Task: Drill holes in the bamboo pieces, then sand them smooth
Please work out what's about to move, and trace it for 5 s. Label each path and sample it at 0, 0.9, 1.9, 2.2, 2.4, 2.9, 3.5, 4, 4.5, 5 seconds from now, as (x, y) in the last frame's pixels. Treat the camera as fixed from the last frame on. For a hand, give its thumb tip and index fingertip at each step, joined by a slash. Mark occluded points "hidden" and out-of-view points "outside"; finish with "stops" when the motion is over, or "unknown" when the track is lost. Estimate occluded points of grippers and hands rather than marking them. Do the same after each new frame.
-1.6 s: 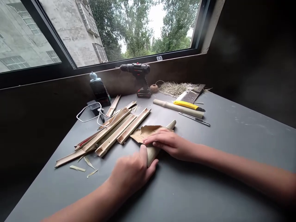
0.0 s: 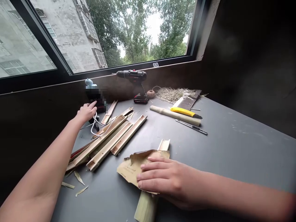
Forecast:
torn brown sandpaper sheet: (142, 169) (143, 157) (142, 165) (132, 196) (140, 169) (141, 155) (149, 152) (143, 151) (131, 183) (135, 184)
green bamboo tube with cut-away end: (154, 182) (149, 185) (150, 187) (156, 188) (150, 184) (152, 172) (151, 178) (151, 178) (155, 183) (157, 186)
left hand: (97, 110)/(94, 105) (102, 113)/(100, 110) (101, 114)/(98, 109) (101, 114)/(99, 109) (101, 113)/(98, 108) (101, 113)/(98, 108) (101, 114)/(98, 109) (99, 113)/(95, 109) (98, 112)/(92, 107) (99, 112)/(93, 107)
right hand: (157, 178)/(142, 176) (157, 172)/(146, 170) (156, 186)/(141, 178) outside (158, 191)/(140, 183) (157, 186)/(142, 178) (159, 173)/(144, 167) (157, 175)/(142, 169) (161, 201)/(140, 191) (160, 210)/(140, 197)

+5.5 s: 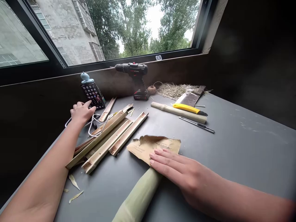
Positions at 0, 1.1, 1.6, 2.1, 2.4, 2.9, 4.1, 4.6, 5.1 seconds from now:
torn brown sandpaper sheet: (153, 149) (138, 170) (139, 160) (143, 153) (144, 139) (157, 136) (159, 176) (156, 149) (146, 167)
green bamboo tube with cut-away end: (148, 182) (134, 181) (141, 181) (151, 194) (150, 185) (155, 181) hidden (158, 183) (160, 196)
left hand: (96, 106)/(90, 102) (97, 103)/(90, 95) unknown
right hand: (167, 195)/(146, 182) (165, 190)/(145, 177) (167, 183)/(146, 175) (162, 173)/(130, 168) (151, 158)/(134, 156) (160, 159)/(143, 143) (161, 210)/(141, 199) (168, 163)/(147, 153) (161, 192)/(143, 188)

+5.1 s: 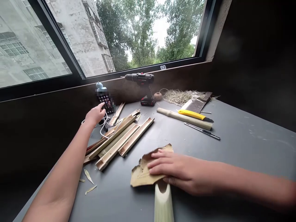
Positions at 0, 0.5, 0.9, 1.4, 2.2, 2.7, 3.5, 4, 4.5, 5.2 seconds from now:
torn brown sandpaper sheet: (151, 166) (153, 153) (154, 145) (167, 126) (156, 135) (152, 158) (152, 156) (147, 173) (146, 166) (148, 177)
green bamboo tube with cut-away end: (163, 191) (164, 156) (165, 135) (165, 140) (156, 165) (158, 176) (154, 175) (154, 178) (160, 169) (161, 174)
left hand: (104, 109)/(104, 104) (108, 107)/(106, 103) (98, 112)/(100, 111) (109, 95)/(113, 97) (157, 202)/(157, 179) (156, 202)/(155, 187) (111, 120)/(110, 113) (113, 116)/(111, 112) (108, 99)/(107, 97) (97, 91)/(98, 92)

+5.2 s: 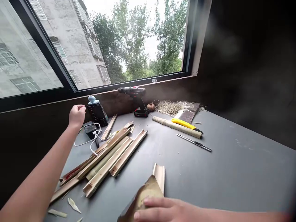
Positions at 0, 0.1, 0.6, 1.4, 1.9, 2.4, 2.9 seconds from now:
torn brown sandpaper sheet: (142, 202) (141, 183) (147, 150) (133, 190) (145, 153) (148, 153) (134, 198)
green bamboo tube with cut-away end: (156, 197) (153, 195) (148, 184) (144, 194) (145, 192) (145, 194) (145, 195)
left hand: (89, 106)/(90, 106) (89, 114)/(92, 114) outside/(153, 205) outside/(151, 210) outside/(153, 208) outside/(154, 208) outside
right hand: outside (154, 210)/(141, 206) (156, 166)/(146, 164) (152, 188)/(140, 186) (151, 175)/(141, 174) (153, 173)/(143, 170) (152, 205)/(137, 199)

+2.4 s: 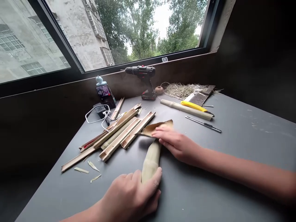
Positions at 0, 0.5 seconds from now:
torn brown sandpaper sheet: (156, 128) (143, 161)
left hand: (153, 188)/(159, 171) (155, 190)/(155, 180)
right hand: (160, 145)/(150, 142) (159, 168)/(145, 163)

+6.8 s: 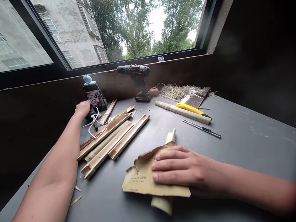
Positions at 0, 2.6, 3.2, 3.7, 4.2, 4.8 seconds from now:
torn brown sandpaper sheet: (154, 173) (159, 166) (157, 167) (159, 156) (161, 155) (166, 153)
green bamboo tube with cut-away end: (166, 171) (176, 182) (174, 174) (174, 164) (180, 176) (186, 175)
right hand: (172, 191)/(154, 181) (182, 180)/(161, 177) (186, 190)/(162, 187) (179, 169)/(161, 165) (181, 168)/(163, 162) (187, 181)/(163, 173)

